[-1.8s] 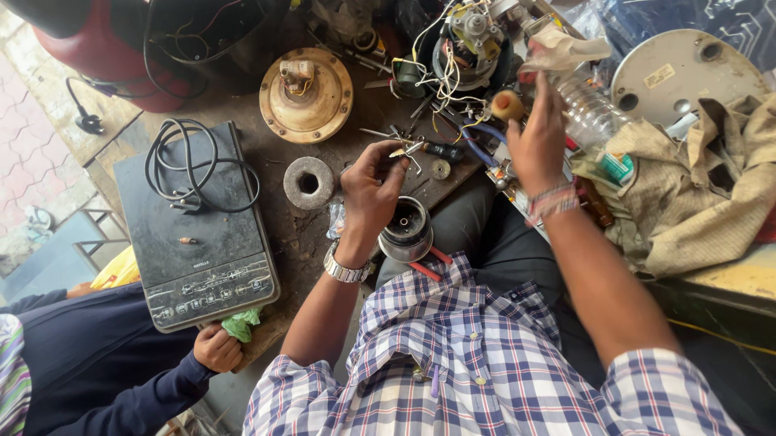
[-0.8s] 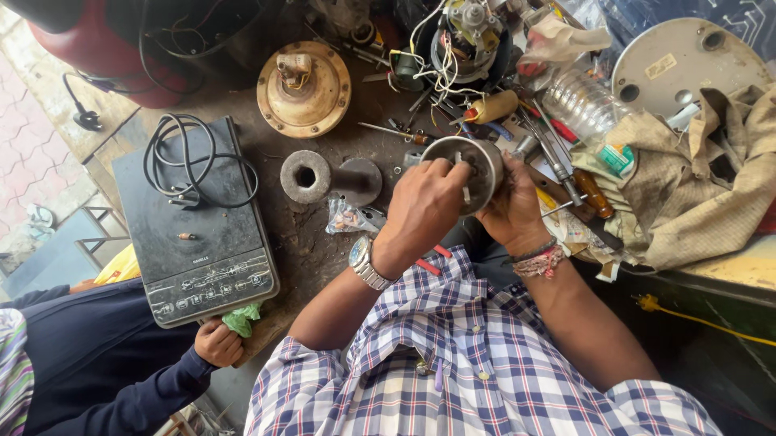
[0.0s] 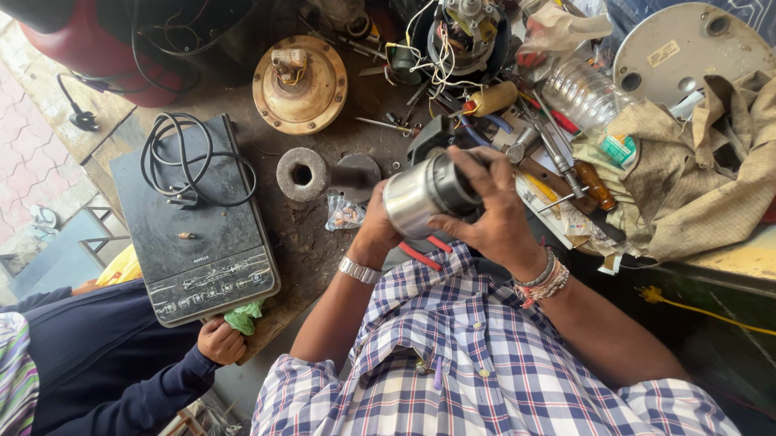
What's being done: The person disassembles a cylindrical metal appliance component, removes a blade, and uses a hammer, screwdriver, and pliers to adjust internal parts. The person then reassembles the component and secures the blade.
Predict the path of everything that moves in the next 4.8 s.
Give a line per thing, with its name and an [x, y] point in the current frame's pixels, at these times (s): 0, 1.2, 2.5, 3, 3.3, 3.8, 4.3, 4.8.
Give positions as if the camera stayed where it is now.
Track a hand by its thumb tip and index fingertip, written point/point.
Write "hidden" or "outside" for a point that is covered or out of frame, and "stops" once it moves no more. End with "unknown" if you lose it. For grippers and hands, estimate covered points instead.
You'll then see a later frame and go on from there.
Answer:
steel mixer jar: [430, 194] [407, 209] [401, 198] [398, 194] [398, 194] [418, 195] [425, 201] [428, 202]
left hand: [421, 194]/[430, 179] [409, 196]/[419, 186] [412, 200]/[415, 181] [399, 186]/[406, 171] [403, 187]/[408, 171] [435, 200]/[440, 175] [447, 205]/[453, 176] [446, 187]/[457, 167]
right hand: [431, 234]/[450, 158] [586, 36]/[598, 34] outside/[526, 6] [525, 3]/[527, 5] outside [451, 165]/[449, 155] [455, 194]/[444, 191] [457, 194]/[450, 193]

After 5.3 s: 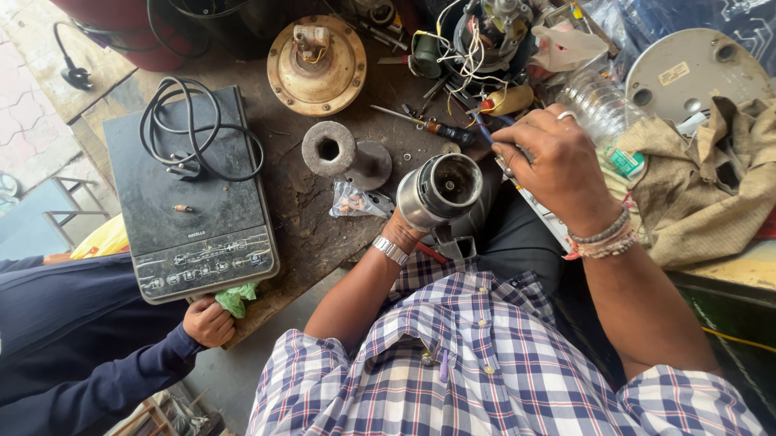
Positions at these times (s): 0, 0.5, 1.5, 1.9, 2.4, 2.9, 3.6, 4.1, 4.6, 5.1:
steel mixer jar: [439, 191] [386, 218] [379, 212] [407, 190] [425, 187] [401, 196] [412, 180] [427, 178] stops
small round coupler: [451, 149] [451, 149] [451, 149] [451, 149] [451, 149] [451, 149] [435, 162] [451, 166] [452, 172] [447, 173]
black-handled screwdriver: [430, 125] [430, 125] [416, 101] [429, 108] stops
left hand: [458, 184]/[467, 163] [376, 197]/[392, 191] [402, 218]/[397, 193] [426, 189]/[428, 166] [452, 192]/[458, 162] [407, 182]/[413, 168] [423, 172]/[431, 154] [456, 182]/[459, 152] [461, 189]/[467, 160] [462, 189]/[468, 154]
right hand: [496, 151]/[498, 142] [435, 147]/[433, 143] [414, 154]/[416, 146] [435, 175]/[431, 163] [451, 175]/[443, 170] [463, 151]/[465, 142] [451, 174]/[447, 156] [456, 173]/[452, 156] [469, 173]/[455, 167] [489, 160]/[457, 139]

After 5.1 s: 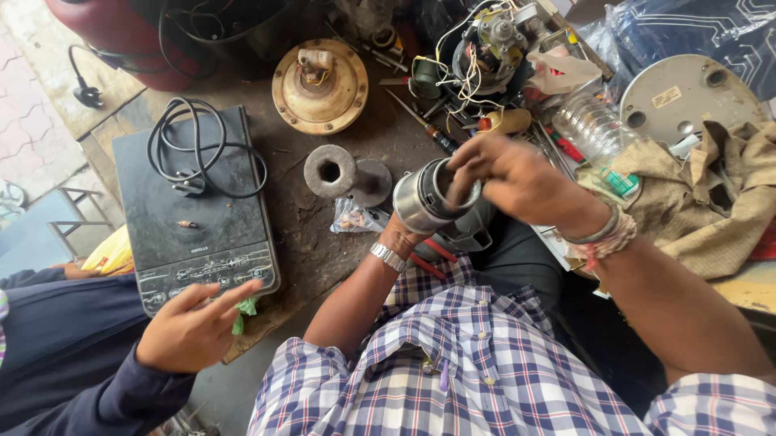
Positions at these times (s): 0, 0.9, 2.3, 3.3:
left hand: [467, 205]/[475, 171] [457, 200]/[468, 176] [446, 183]/[459, 168] [432, 203]/[445, 179]
right hand: [496, 179]/[466, 158] [471, 202]/[453, 195] [438, 226]/[472, 138] [471, 220]/[468, 190]

